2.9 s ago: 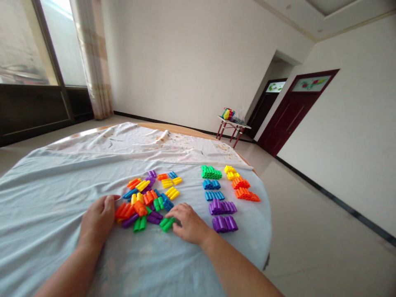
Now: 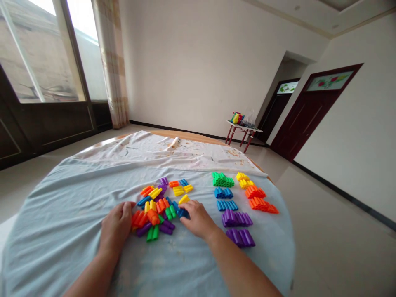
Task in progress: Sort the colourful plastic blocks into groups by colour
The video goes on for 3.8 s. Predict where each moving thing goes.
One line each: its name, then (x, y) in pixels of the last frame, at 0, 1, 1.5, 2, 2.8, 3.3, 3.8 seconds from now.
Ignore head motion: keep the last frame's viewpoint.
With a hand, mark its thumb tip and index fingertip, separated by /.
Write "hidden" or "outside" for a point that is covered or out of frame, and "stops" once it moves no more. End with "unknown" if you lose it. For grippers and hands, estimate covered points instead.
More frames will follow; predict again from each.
small blue plastic block: (183, 213) (187, 215) (193, 208) (222, 199) (220, 202) hidden hidden
green plastic block: (170, 213) (170, 213) (170, 213) (170, 213) (170, 213) (172, 213) (188, 221)
right hand: (182, 218)/(177, 208) (189, 225)/(186, 207) (197, 215)/(193, 198) (227, 206)/(219, 196) (220, 195)/(210, 193) (171, 220)/(170, 208) (191, 223)/(184, 212)

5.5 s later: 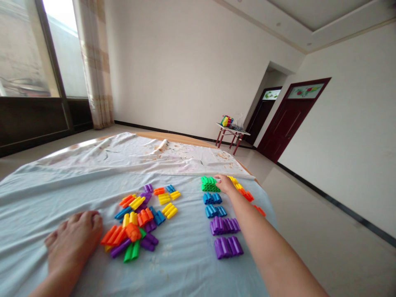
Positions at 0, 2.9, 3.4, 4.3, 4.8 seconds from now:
yellow plastic block: (170, 211) (237, 176) (232, 176) hidden hidden
small orange plastic block: (145, 217) (145, 217) (145, 217) (145, 217) (141, 230)
large green plastic block: (132, 251) (132, 251) (132, 251) (132, 251) (141, 250)
blue plastic block: (158, 217) (158, 217) (158, 217) (158, 217) (148, 214)
right hand: (219, 184)/(214, 177) (239, 180)/(235, 173) (236, 179)/(229, 173) (166, 221)/(160, 213) (128, 252)/(133, 224)

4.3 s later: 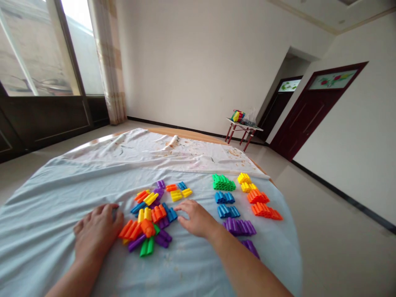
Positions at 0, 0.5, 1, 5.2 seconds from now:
small orange plastic block: (158, 213) (154, 225) (187, 222) (196, 210)
large green plastic block: (147, 246) (156, 245) (168, 238) (168, 238)
blue plastic block: (171, 214) (161, 211) (178, 210) (178, 210)
right hand: (178, 219)/(172, 210) (143, 247)/(147, 219) (187, 228)/(185, 210) (189, 228)/(182, 221)

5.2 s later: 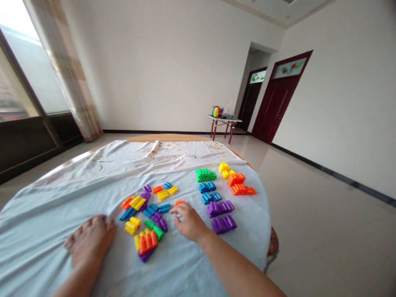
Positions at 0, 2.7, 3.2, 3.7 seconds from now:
large orange plastic block: (148, 242) (242, 186) hidden hidden
right hand: (175, 219)/(167, 215) (250, 189)/(246, 182) (198, 199)/(194, 194) (184, 211)/(179, 201)

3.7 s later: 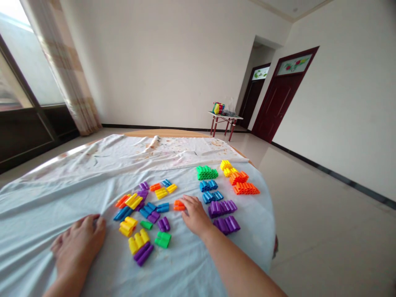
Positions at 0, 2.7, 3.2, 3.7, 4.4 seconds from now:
small orange plastic block: (180, 205) (239, 173) hidden hidden hidden
right hand: (183, 211)/(178, 200) (241, 175)/(236, 170) (225, 170)/(220, 167) (163, 196)/(157, 192) (161, 203)/(156, 199)

